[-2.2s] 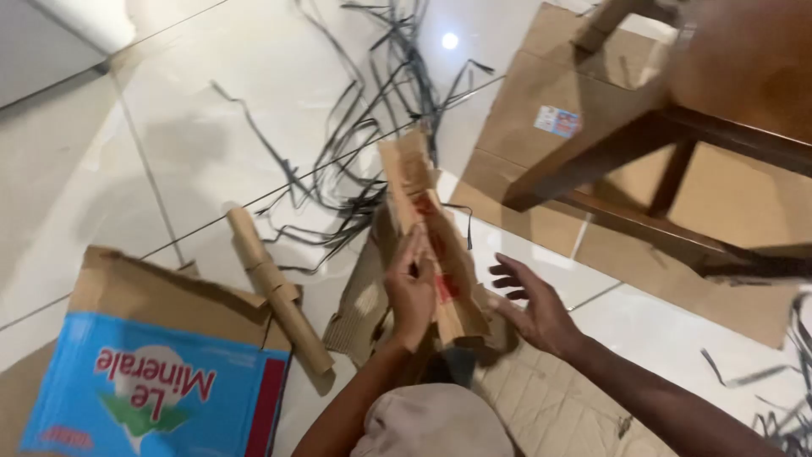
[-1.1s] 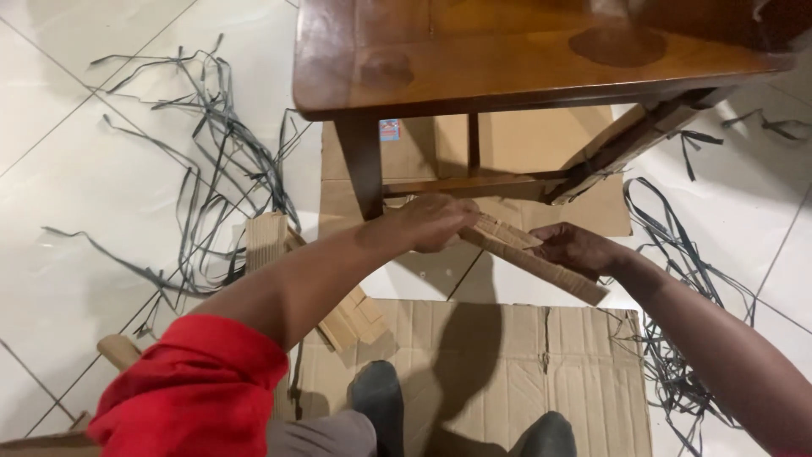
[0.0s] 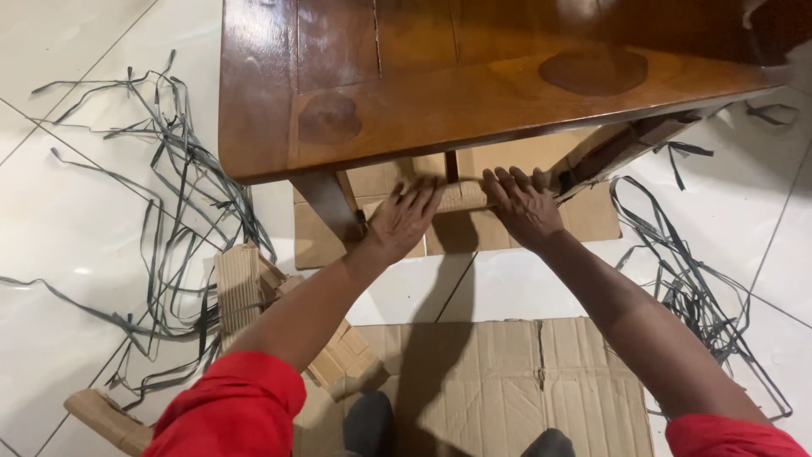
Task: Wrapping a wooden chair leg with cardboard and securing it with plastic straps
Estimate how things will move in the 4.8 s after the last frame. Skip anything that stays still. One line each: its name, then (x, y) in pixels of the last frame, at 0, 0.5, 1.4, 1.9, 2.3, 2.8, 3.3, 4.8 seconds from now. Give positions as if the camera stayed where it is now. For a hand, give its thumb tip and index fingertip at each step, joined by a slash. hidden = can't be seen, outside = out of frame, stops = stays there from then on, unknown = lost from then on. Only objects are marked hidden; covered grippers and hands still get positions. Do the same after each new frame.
left hand: (429, 214)/(445, 182) (418, 201)/(415, 213) (425, 215)/(427, 199) (404, 202)/(413, 199) (403, 219)/(405, 220) (427, 209)/(427, 207) (428, 210)/(424, 219) (471, 226)/(491, 188)
right hand: (490, 205)/(485, 171) (492, 205)/(493, 194) (486, 213)/(488, 200) (478, 217)/(480, 188) (467, 211)/(475, 199) (468, 204)/(473, 196) (474, 204)/(475, 199) (514, 177)/(509, 179)

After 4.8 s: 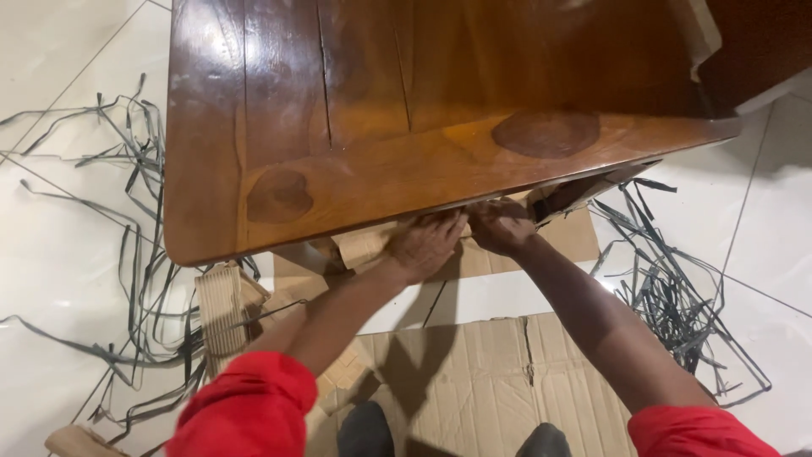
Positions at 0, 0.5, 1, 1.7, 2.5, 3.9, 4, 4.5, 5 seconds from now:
folded cardboard strip with red print: (434, 231) (429, 237) (428, 225) (426, 239) (475, 259) stops
short black plastic strap: hidden hidden hidden hidden (621, 322) (524, 281) (521, 286) (526, 287) (523, 274)
left hand: (452, 247)/(468, 210) (448, 226)/(448, 239) (468, 229)/(464, 212) (481, 242)/(480, 213) (604, 322)/(629, 306) (468, 279)/(459, 283) (465, 283)/(457, 288) (504, 273)/(495, 277) (511, 262)/(505, 260)
right hand: (490, 199)/(485, 201) (481, 223)/(486, 210) (477, 232)/(479, 207) (623, 324)/(625, 319) (624, 326)/(627, 323) (580, 278)/(575, 285) (584, 293)/(585, 299) (540, 293)/(526, 288) (561, 269)/(534, 278)

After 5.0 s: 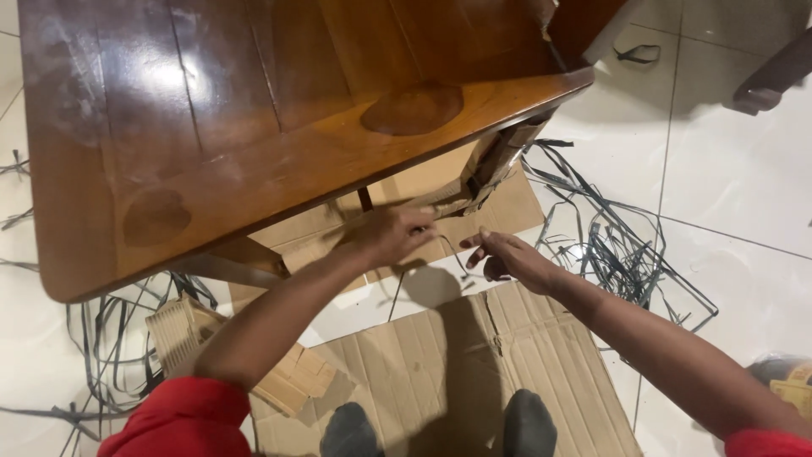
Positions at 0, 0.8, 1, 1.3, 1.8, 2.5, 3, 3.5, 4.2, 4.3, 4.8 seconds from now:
short black plastic strap: (450, 245) (458, 229) (475, 227) (477, 245) (448, 229) (446, 209) (445, 210) (444, 218) (443, 218) (442, 211) (436, 195)
left hand: (434, 236)/(430, 235) (439, 219)/(436, 219) (438, 214)/(438, 199) (436, 219)/(432, 203) (445, 213)/(429, 220) (442, 214)/(437, 209) (430, 213)/(429, 210) (424, 210)/(418, 210) (430, 203)/(423, 205) (434, 202)/(425, 206) (425, 204)/(414, 213)
right hand: (484, 233)/(465, 247) (471, 238)/(463, 245) (490, 237)/(484, 248) (488, 253)/(482, 258) (453, 219)/(447, 218) (446, 192)/(458, 202) (444, 193)/(451, 206) (451, 218)/(442, 229) (453, 229)/(453, 231) (454, 217)/(450, 219) (433, 192)/(436, 189)

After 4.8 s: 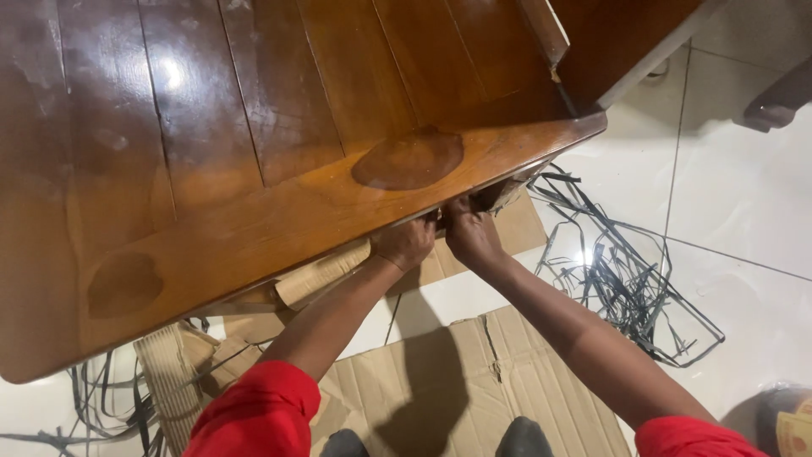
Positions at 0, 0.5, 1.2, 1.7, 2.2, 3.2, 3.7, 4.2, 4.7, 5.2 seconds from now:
short black plastic strap: (441, 218) (442, 213) (444, 212) (455, 231) (448, 233) (450, 231) (454, 231) (448, 226) (448, 234) (451, 233)
left hand: (430, 227)/(418, 235) (441, 231)/(440, 218) (439, 232)/(440, 223) (441, 224)/(434, 230) (439, 226)/(428, 227) (453, 224)/(452, 222) (447, 236)/(449, 233) (429, 217)/(435, 223) (417, 214)/(420, 208) (439, 227)/(444, 219)
right hand: (439, 215)/(442, 212) (436, 210)/(451, 213) (444, 222)/(439, 209) (468, 243)/(468, 233) (449, 229)/(447, 224) (453, 240)/(454, 250) (450, 246)/(445, 251) (450, 239)/(449, 240) (445, 232)/(445, 236) (466, 256)/(453, 246)

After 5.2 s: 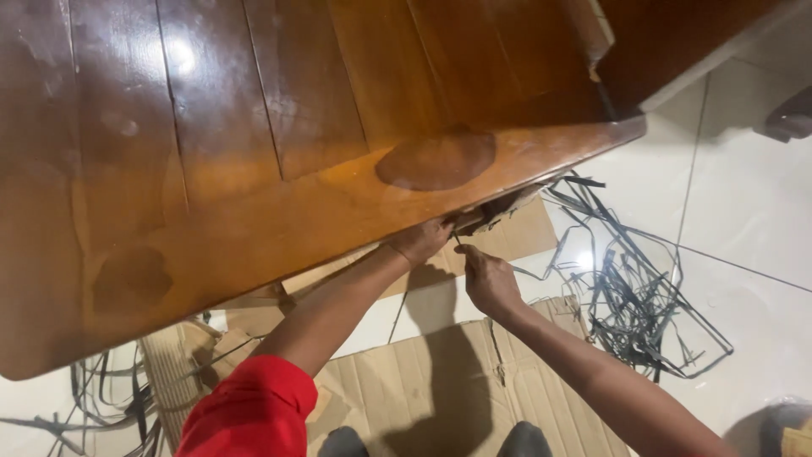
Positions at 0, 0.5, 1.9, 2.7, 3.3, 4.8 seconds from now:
right hand: (472, 264)/(458, 253) (465, 251)/(463, 248) (467, 230)/(472, 231) (467, 232)/(464, 238) (475, 233)/(480, 235) (454, 249)/(467, 254)

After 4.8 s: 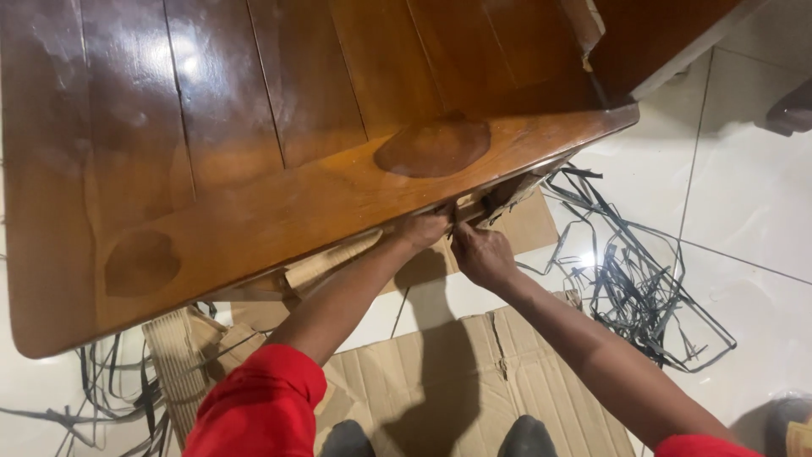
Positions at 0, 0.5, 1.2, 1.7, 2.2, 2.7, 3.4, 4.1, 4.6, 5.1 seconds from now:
left hand: (445, 221)/(442, 205) (450, 201)/(448, 225) (446, 220)/(439, 211) (453, 222)/(443, 221) (455, 222)/(441, 224) (456, 224)/(438, 227) (450, 221)/(442, 218) (447, 222)/(440, 229) (447, 220)/(442, 221) (445, 220)/(444, 215)
right hand: (451, 237)/(463, 243) (455, 235)/(463, 241) (457, 229)/(456, 214) (463, 219)/(459, 220) (463, 218)/(470, 213) (465, 218)/(458, 212) (458, 221)/(457, 219) (456, 218)/(457, 223) (456, 221)/(460, 228) (459, 235)/(465, 243)

